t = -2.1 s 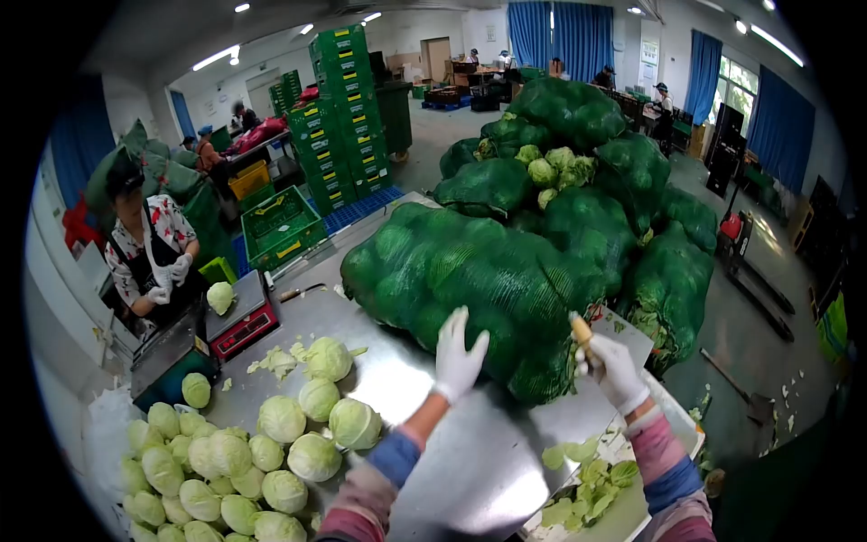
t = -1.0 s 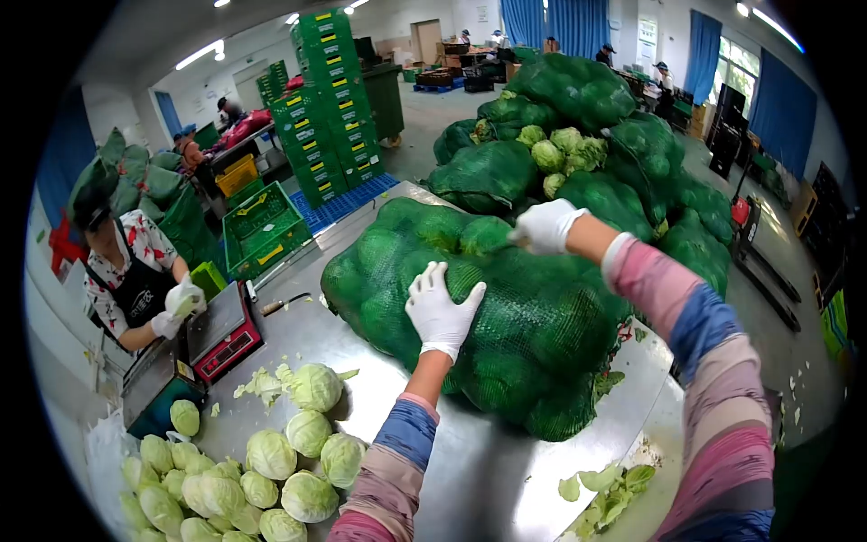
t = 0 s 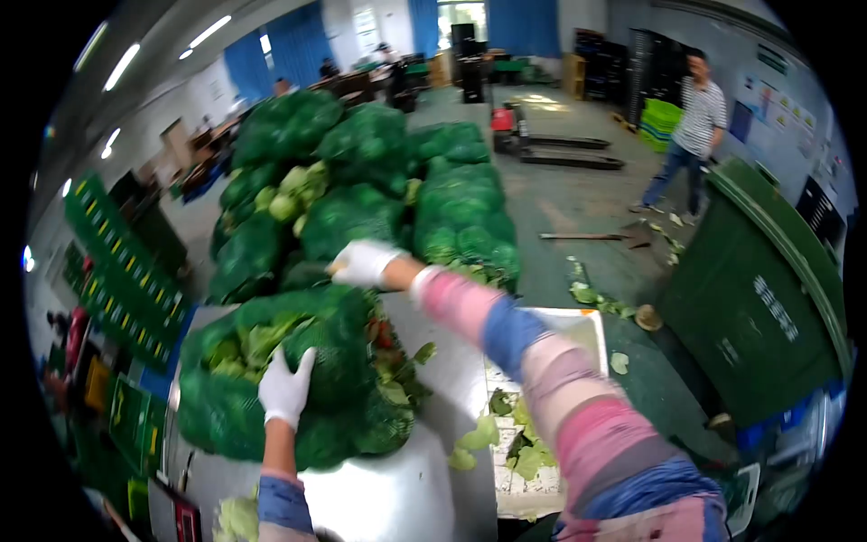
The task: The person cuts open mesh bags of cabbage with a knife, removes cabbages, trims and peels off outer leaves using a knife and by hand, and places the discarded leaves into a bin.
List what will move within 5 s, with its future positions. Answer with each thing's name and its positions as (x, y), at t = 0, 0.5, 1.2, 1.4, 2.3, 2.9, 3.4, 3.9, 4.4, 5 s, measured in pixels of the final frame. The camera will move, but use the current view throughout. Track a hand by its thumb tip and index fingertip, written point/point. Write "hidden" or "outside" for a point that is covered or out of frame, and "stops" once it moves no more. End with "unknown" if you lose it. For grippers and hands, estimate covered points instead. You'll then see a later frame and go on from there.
knife with wooden handle: (320, 271) (298, 352) (327, 434) (367, 433) (445, 494) (462, 429) (399, 410) (334, 384) (274, 353) (409, 462)
green mesh bag of cabbages: (291, 377) (300, 390) (307, 422) (306, 426) (315, 441) (315, 441) (293, 430) (288, 424) (315, 433) (315, 433)
pale green cabbage: hidden hidden (299, 457) (307, 482) outside outside stops
large green cabbage: hidden hidden (257, 445) (257, 445) (257, 445) (257, 445) (266, 448) (269, 448) (254, 480) (281, 474)
left hand: (310, 352)/(278, 347) (318, 439)/(293, 429) (311, 470)/(268, 435) (356, 471)/(312, 438) outside outside (288, 473)/(244, 449) (284, 475)/(250, 451) (270, 506)/(227, 492) (337, 541)/(292, 530)
right hand: (334, 275)/(340, 271) (313, 375)/(326, 369) (357, 459)/(355, 441) (396, 454)/(380, 427) (460, 499)/(443, 484) (490, 448)/(472, 423) (198, 366)/(197, 360) (198, 369)/(204, 366) (287, 352)/(289, 343) (440, 483)/(442, 479)

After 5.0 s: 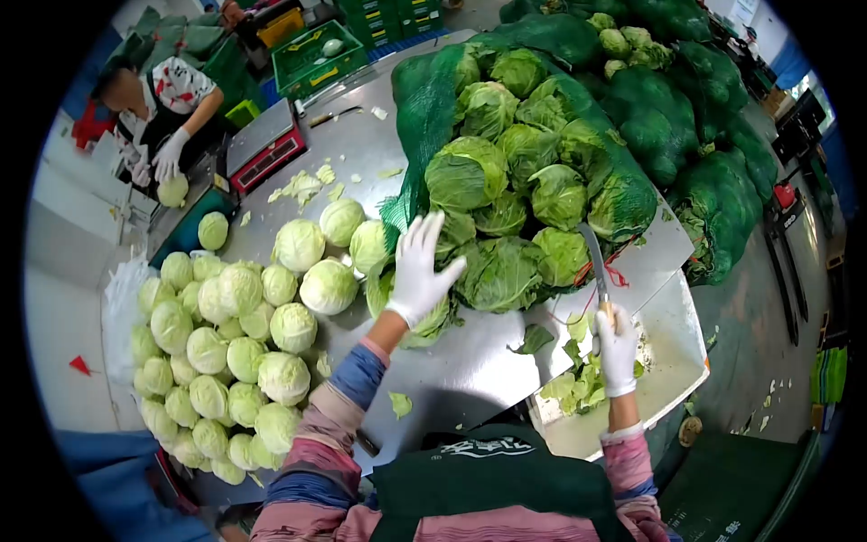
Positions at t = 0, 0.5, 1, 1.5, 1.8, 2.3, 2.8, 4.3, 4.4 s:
knife with wooden handle: (599, 275) (616, 377) (577, 352) (601, 322) (616, 357) (596, 382) (596, 370) (615, 369) (610, 364)
pale green cabbage: (413, 312) (403, 312) (519, 380) (543, 375) (564, 381) (570, 364) (568, 362) (511, 368) (514, 368)
left hand: (461, 262)/(439, 215) (401, 305)/(375, 282) (522, 397)/(497, 344) (550, 381)/(537, 361) (560, 404)/(572, 344) (584, 368)/(564, 322) (581, 370)/(566, 322) (506, 367)/(477, 354) (510, 372)/(478, 359)
right hand: (598, 314)/(597, 313) (606, 389)/(608, 390) (557, 373)/(561, 373) (587, 341)/(584, 341) (608, 371)/(608, 369) (590, 397)/(598, 396) (592, 391)/(595, 390) (604, 385)/(621, 376) (608, 383)/(613, 377)

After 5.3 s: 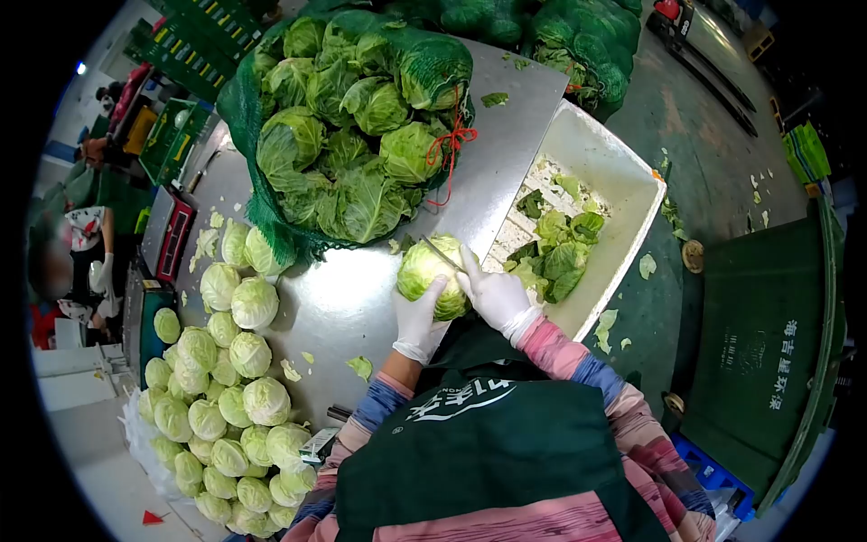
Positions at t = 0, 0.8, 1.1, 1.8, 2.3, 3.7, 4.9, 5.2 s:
knife with wooden handle: (446, 257) (447, 237) (417, 257) (446, 232) (450, 251) (419, 261) (411, 312) (408, 285)
pale green cabbage: (433, 278) (426, 279) (417, 284) (432, 281) (437, 282) (424, 287) (416, 311) (418, 314)
left hand: (443, 278)/(418, 272) (413, 290)/(388, 281) (426, 294)/(378, 273) (438, 293)/(393, 252) (449, 298)/(409, 256) (440, 306)/(395, 261) (442, 338)/(391, 294) (433, 341)/(384, 292)
right hand: (460, 277)/(467, 244) (451, 248)/(459, 231) (436, 272)/(440, 246) (458, 254)/(462, 237) (454, 265)/(458, 242) (434, 276)/(441, 245) (431, 322)/(427, 282) (417, 304)/(427, 260)

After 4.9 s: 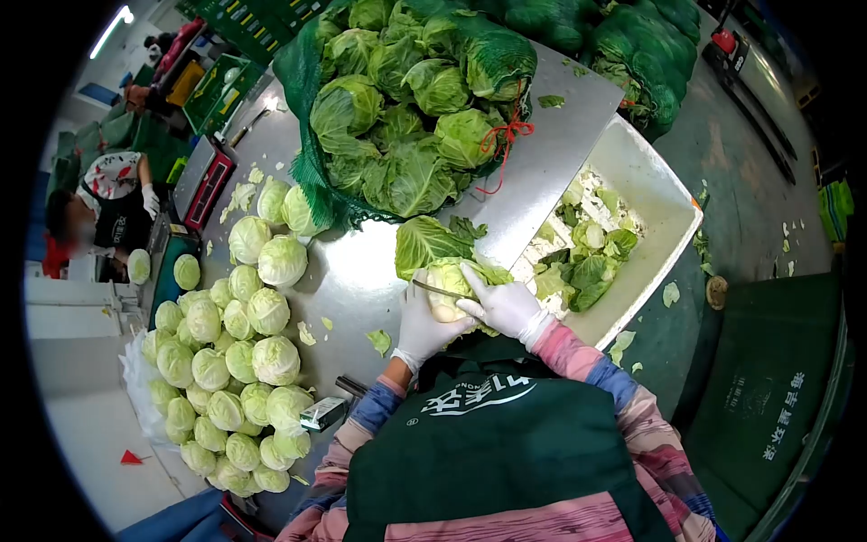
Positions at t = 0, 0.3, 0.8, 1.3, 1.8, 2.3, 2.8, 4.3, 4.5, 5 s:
knife with wooden handle: (444, 291) (446, 264) (470, 247) (519, 232) (470, 236) (621, 210) (481, 265) (368, 237) (384, 217) (521, 191)
pale green cabbage: (448, 291) (450, 294) (439, 301) (416, 287) (408, 275) (374, 283) (254, 269) (357, 240) (364, 241) (319, 238)
left hand: (470, 322)/(427, 271) (460, 325)/(420, 268) (436, 334)/(413, 272) (403, 306)/(388, 272) (417, 286)/(377, 254) (353, 287)/(392, 268) (240, 290)/(265, 256) (385, 266)/(372, 220) (336, 265)/(373, 224) (288, 259)/(325, 227)
right hand: (462, 304)/(464, 264) (452, 284)/(468, 243) (467, 263)/(479, 246) (506, 246)/(525, 227) (452, 259)/(460, 246) (596, 233)/(622, 218) (498, 289)/(498, 277) (401, 255)/(417, 189) (406, 255)/(411, 207) (517, 219)/(515, 211)

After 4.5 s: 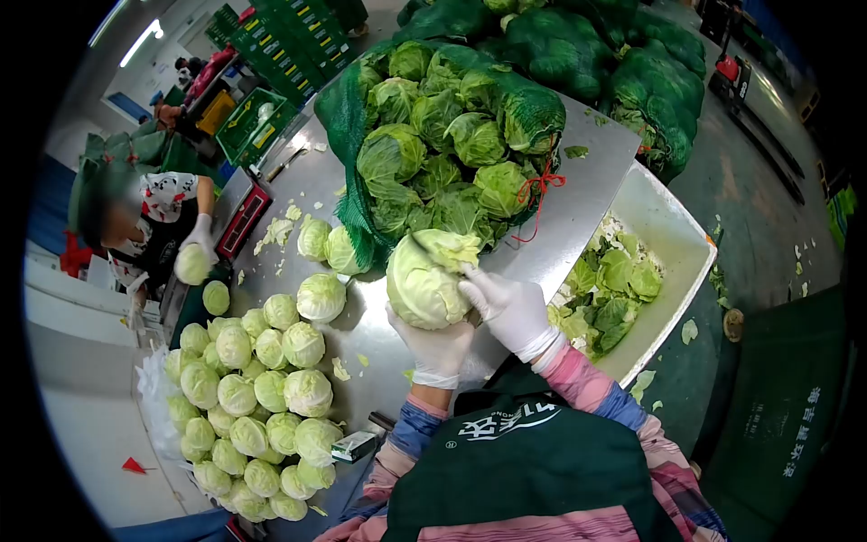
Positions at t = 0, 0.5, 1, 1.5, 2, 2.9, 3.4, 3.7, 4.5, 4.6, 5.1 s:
knife with wooden handle: (440, 260) (555, 239) (548, 289) (538, 288) (524, 269) (495, 234) (489, 263) (577, 242) hidden hidden hidden
pale green cabbage: (429, 280) (380, 277) (261, 303) (271, 283) stops
cabbage with dark outer leaves: (458, 213) (458, 213) (458, 213) (457, 228) (476, 272) (479, 272) (480, 283) (480, 288) (479, 285) (481, 287) (502, 288)
left hand: (397, 302)/(427, 267) (340, 294)/(375, 267) (285, 289)/(250, 294) (442, 209)/(425, 206) (487, 298)/(445, 284) (487, 298)/(453, 267) (493, 310)/(459, 262) (490, 308)/(452, 262) (491, 300)/(452, 260) (492, 300)/(454, 258) (508, 296)/(476, 273)
right hand: (460, 295)/(465, 253) (553, 264)/(550, 257) (552, 306)/(549, 304) (537, 311)/(537, 303) (505, 267)/(506, 265) (492, 261)/(506, 249) (495, 285)/(505, 269) (564, 273)/(581, 253) (513, 299)/(518, 301) (513, 298)/(517, 296) (529, 305)/(531, 266)

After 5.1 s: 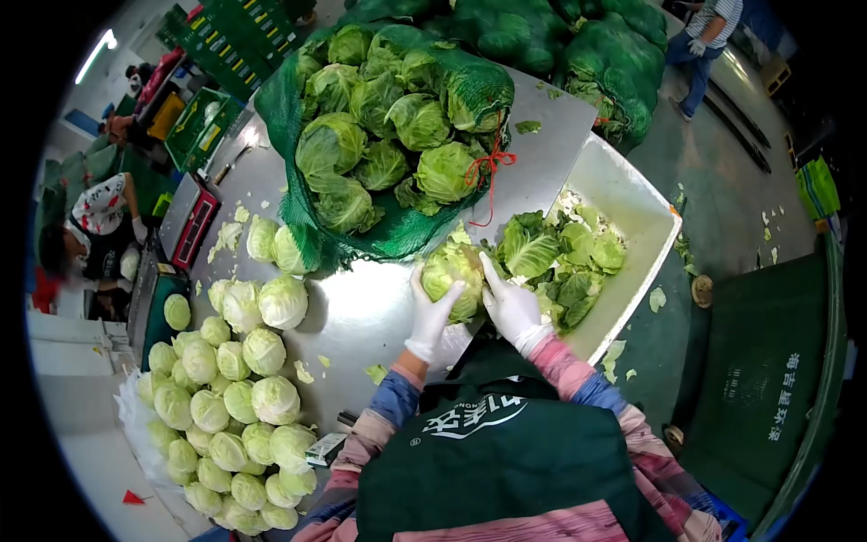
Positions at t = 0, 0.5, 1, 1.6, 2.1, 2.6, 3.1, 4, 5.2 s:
knife with wooden handle: hidden (472, 252) (456, 264) (520, 234) (474, 239) (523, 238) (471, 255) (517, 232) (531, 166)
cabbage with dark outer leaves: (452, 278) (462, 286) (460, 286) (459, 299) (458, 273) (454, 286) (466, 280) (478, 292) (433, 322)
left hand: (461, 286)/(426, 263) (463, 282)/(438, 262) (461, 283)/(438, 260) (455, 319)/(427, 285) (473, 294)/(429, 253) (461, 301)/(420, 255) (472, 295)/(442, 254) (478, 318)/(457, 270) (333, 272)/(298, 247)
right hand: (483, 292)/(483, 252) (489, 272)/(490, 237) (475, 275)/(472, 243) (529, 242)/(536, 236) (464, 267)/(489, 244) (524, 260)/(535, 263) (490, 272)/(486, 245) (525, 238)/(524, 251) (510, 194)/(518, 184)

